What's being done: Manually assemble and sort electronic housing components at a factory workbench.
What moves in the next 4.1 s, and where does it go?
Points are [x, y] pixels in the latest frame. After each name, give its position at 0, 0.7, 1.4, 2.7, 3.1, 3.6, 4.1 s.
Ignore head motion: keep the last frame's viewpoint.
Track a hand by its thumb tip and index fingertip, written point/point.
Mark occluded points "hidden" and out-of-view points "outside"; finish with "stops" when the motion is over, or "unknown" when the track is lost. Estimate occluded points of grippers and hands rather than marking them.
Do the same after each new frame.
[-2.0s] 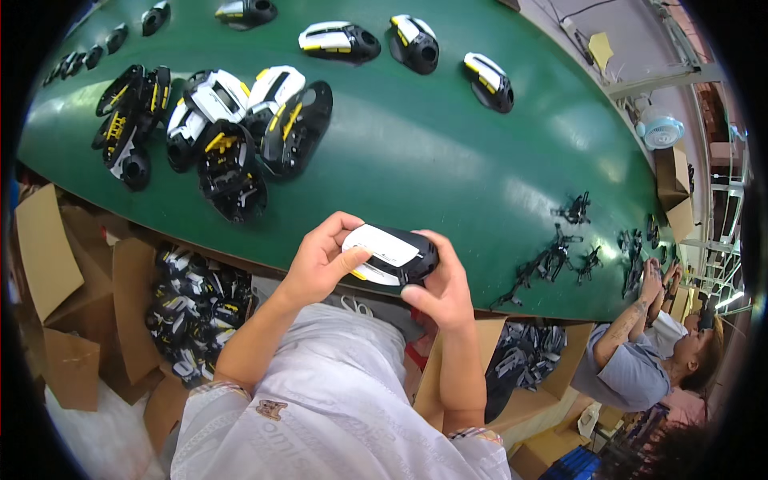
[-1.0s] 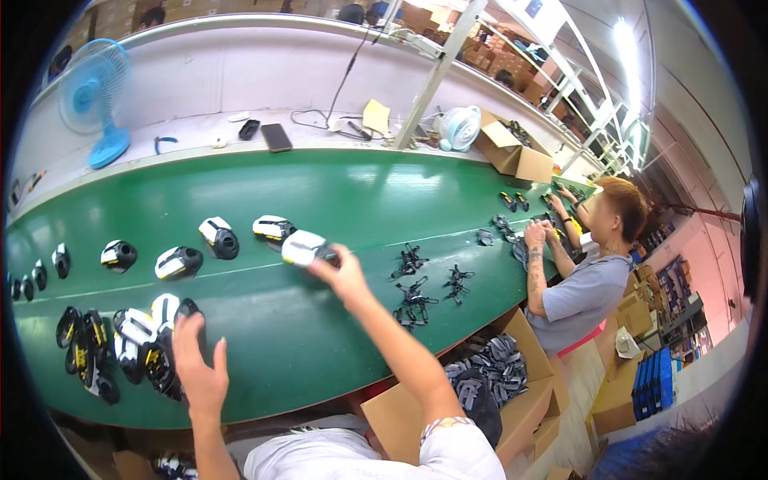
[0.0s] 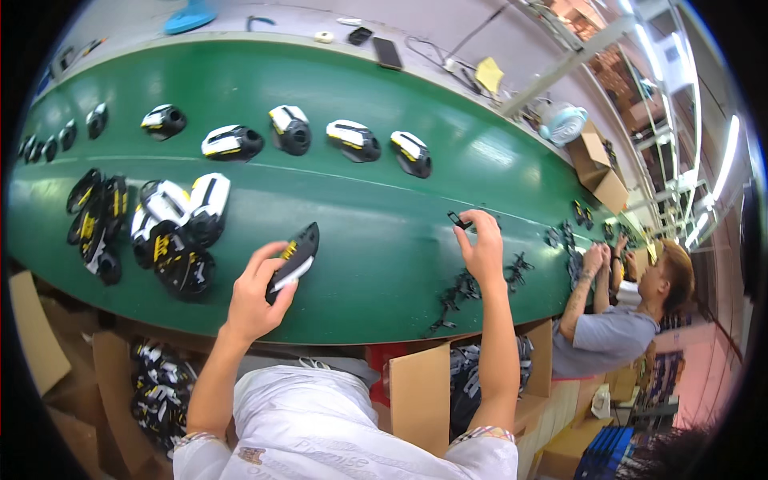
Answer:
white and black plastic housing: [293, 260] [311, 285] [313, 294] [323, 316] [318, 315] [326, 324] [320, 317]
small black plastic insert: [460, 221] [315, 291] [317, 296] [322, 326] [316, 322] [325, 336] [315, 323]
left hand: [294, 283]/[287, 260] [290, 304]/[296, 290] [298, 299]/[294, 301] [307, 320]/[306, 306] [298, 316]/[302, 302] [308, 333]/[309, 320] [297, 312]/[307, 304]
right hand: [461, 228]/[470, 220] [328, 299]/[333, 266] [329, 300]/[335, 268] [323, 326]/[329, 287] [328, 329]/[335, 284] [344, 321]/[341, 289] [335, 338]/[336, 290]

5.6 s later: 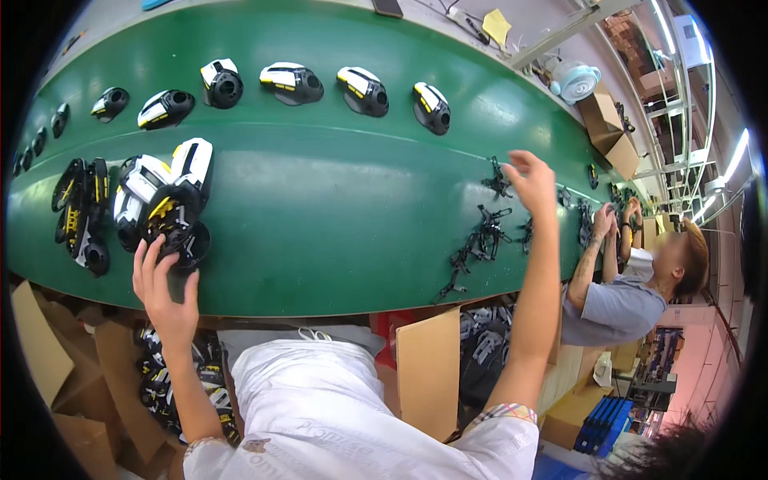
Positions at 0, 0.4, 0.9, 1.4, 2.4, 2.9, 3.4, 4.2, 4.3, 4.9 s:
white and black plastic housing: [169, 218] [164, 194] [300, 245] [303, 263] [282, 237] [295, 249] [318, 257] [319, 263] [320, 264] [326, 268]
small black plastic insert: hidden [502, 177] [488, 147] [335, 242] [342, 251] [340, 255] [316, 267] [325, 278] stops
left hand: [189, 276]/[175, 260] [189, 262]/[169, 257] [287, 264]/[271, 238] [280, 263]/[285, 245] [258, 255]/[257, 235] [277, 271]/[273, 248] [298, 284]/[296, 250] [310, 283]/[298, 266] [310, 287]/[298, 270] [313, 278]/[303, 263]
right hand: [506, 166]/[512, 154] [517, 178]/[512, 165] [486, 153]/[487, 144] [352, 244]/[329, 224] [344, 268]/[362, 247] [338, 266]/[352, 254] [333, 267]/[342, 263] [339, 280]/[354, 274] [339, 282]/[354, 274] [327, 279]/[330, 237]

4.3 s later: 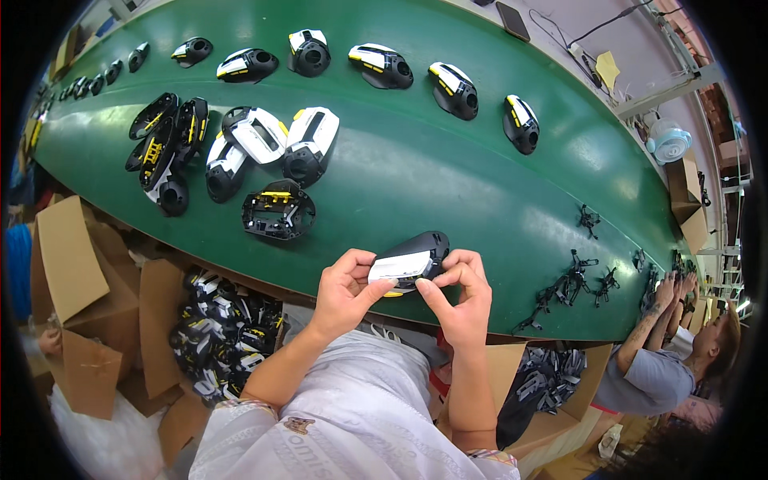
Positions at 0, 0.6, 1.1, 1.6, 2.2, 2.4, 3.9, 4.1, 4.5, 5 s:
white and black plastic housing: [408, 263] [411, 269] [411, 274] [417, 289] [411, 282] [415, 286] [535, 128] stops
white and black plastic housing: [278, 211] [278, 211] [278, 211] [278, 211] [278, 211] [278, 211] [343, 230] [359, 232] [388, 238] [388, 244]
small black plastic insert: [409, 280] [409, 277] [407, 286] [409, 300] [399, 284] [403, 293] hidden hidden hidden hidden
small black plastic insert: hidden hidden hidden hidden hidden hidden [579, 211] [585, 216] [441, 257] [394, 249]
left hand: [391, 283]/[383, 262] [397, 275]/[389, 257] [394, 276]/[391, 257] [391, 291]/[390, 268] [384, 262]/[389, 255] [386, 273]/[391, 258] [324, 233]/[320, 210] [342, 235]/[334, 211] [366, 249]/[370, 227] [363, 260]/[372, 230]
right hand: [422, 286]/[438, 282] [411, 280]/[426, 238] [418, 289]/[432, 249] [436, 286]/[437, 263] [410, 308]/[433, 261] [425, 302]/[433, 260] [580, 220]/[586, 211] [587, 216]/[589, 208] [444, 271]/[439, 251] [411, 252]/[422, 225]

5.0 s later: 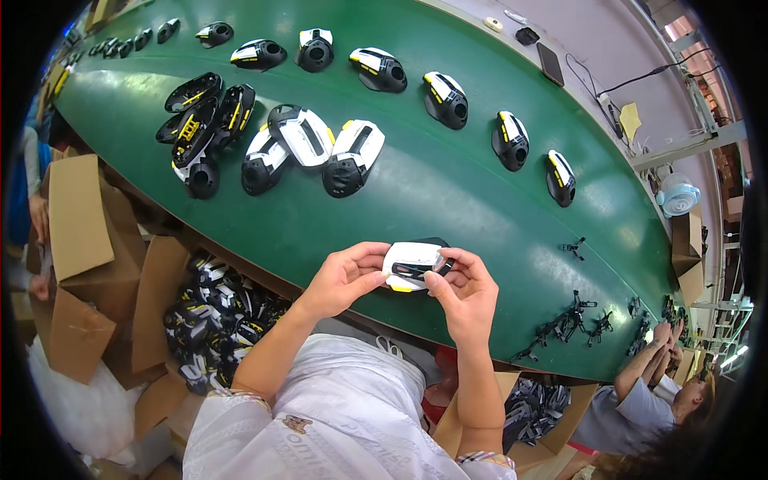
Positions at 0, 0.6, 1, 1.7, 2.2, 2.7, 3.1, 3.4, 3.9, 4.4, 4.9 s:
white and black plastic housing: [415, 265] [413, 267] [416, 271] [414, 289] [424, 282] [577, 191] [561, 176] stops
white and black plastic housing: [353, 157] [353, 157] [353, 157] [353, 157] [353, 157] [356, 150] [389, 227] [383, 243] [405, 209] [462, 170] [478, 207]
small black plastic insert: [416, 270] [412, 283] [411, 285] [411, 300] [416, 286] hidden hidden hidden hidden hidden hidden
small black plastic insert: [574, 248] [574, 248] [574, 248] [574, 248] [574, 248] [570, 240] [568, 234] [545, 236] [469, 196] [498, 195] [509, 196]
left hand: [385, 275]/[396, 248] [401, 281]/[387, 266] [404, 282]/[392, 268] [398, 294]/[387, 274] [402, 274]/[399, 256] [371, 174]/[341, 125] [403, 222]/[383, 177] [401, 238]/[390, 205] [418, 236]/[392, 185] [462, 172]/[453, 145] [462, 191]/[470, 186]
right hand: [432, 275]/[445, 251] [420, 286]/[447, 236] [420, 284]/[447, 239] [430, 304]/[444, 257] [450, 288]/[453, 261] [579, 194]/[576, 194] [567, 233]/[580, 235] [538, 241]/[548, 233] [483, 208]/[488, 187] [508, 205]/[513, 189] [519, 208]/[522, 193]

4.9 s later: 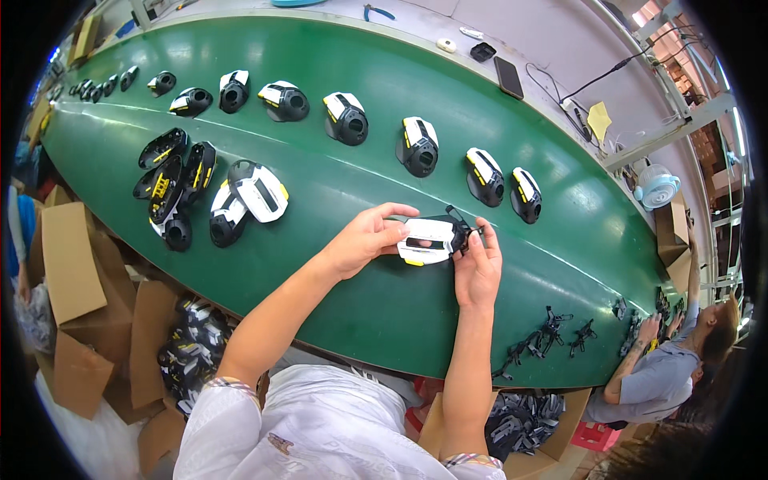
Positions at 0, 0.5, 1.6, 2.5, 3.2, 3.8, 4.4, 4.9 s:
white and black plastic housing: [431, 240] [432, 235] [426, 242] [426, 237] [421, 235] [415, 234] [551, 205] [529, 188]
white and black plastic housing: [257, 190] [257, 190] [257, 190] [257, 190] [257, 190] [257, 190] [254, 191] [377, 262]
small black plastic insert: [463, 224] [483, 234] [429, 246] [424, 246] [417, 250] [414, 242] hidden hidden
left hand: [409, 228]/[420, 220] [410, 229]/[420, 221] [417, 243]/[415, 236] [419, 236]/[419, 227] [414, 235]/[412, 225] [407, 223]/[411, 218] [273, 203]/[246, 162] [369, 283]/[386, 235]
right hand: [474, 235]/[479, 218] [494, 239]/[502, 221] [437, 248]/[455, 219] [437, 248]/[453, 215] [437, 253]/[449, 221] [424, 257]/[440, 222] [555, 212]/[560, 215] [569, 271]/[573, 265]

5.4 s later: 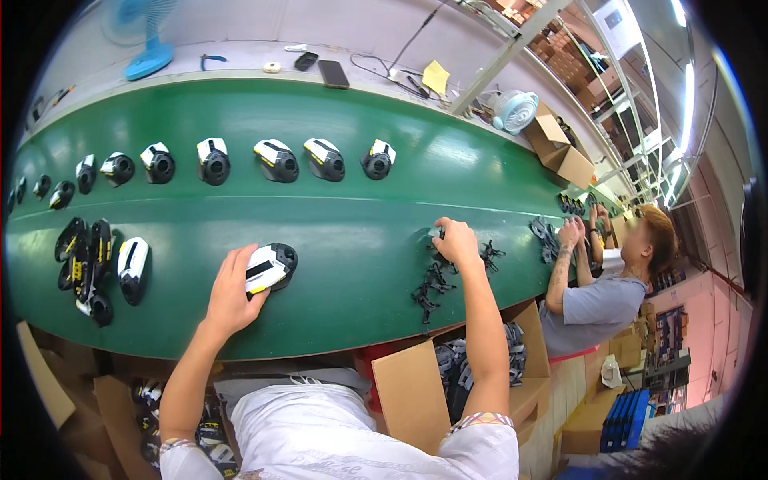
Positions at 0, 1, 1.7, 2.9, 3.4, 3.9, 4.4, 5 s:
white and black plastic housing: [269, 269] [256, 237] [265, 234] [252, 243] [255, 232] [265, 236] [264, 238] [260, 244]
small black plastic insert: [437, 235] [272, 216] [263, 231] [256, 239] [264, 231] [269, 243] [264, 244] [260, 252]
left hand: [266, 289]/[255, 248] [243, 218]/[246, 221] [242, 225]/[254, 224] [245, 227]/[240, 223] [244, 229]/[241, 215] [256, 237]/[253, 219] [251, 237]/[250, 221] [246, 238]/[247, 226]
right hand: [435, 237]/[442, 224] [279, 215]/[279, 211] [276, 235]/[271, 228] [270, 248]/[261, 236] [277, 232]/[284, 229] [270, 243]/[279, 206] [274, 243]/[280, 215] [277, 242]/[278, 223]

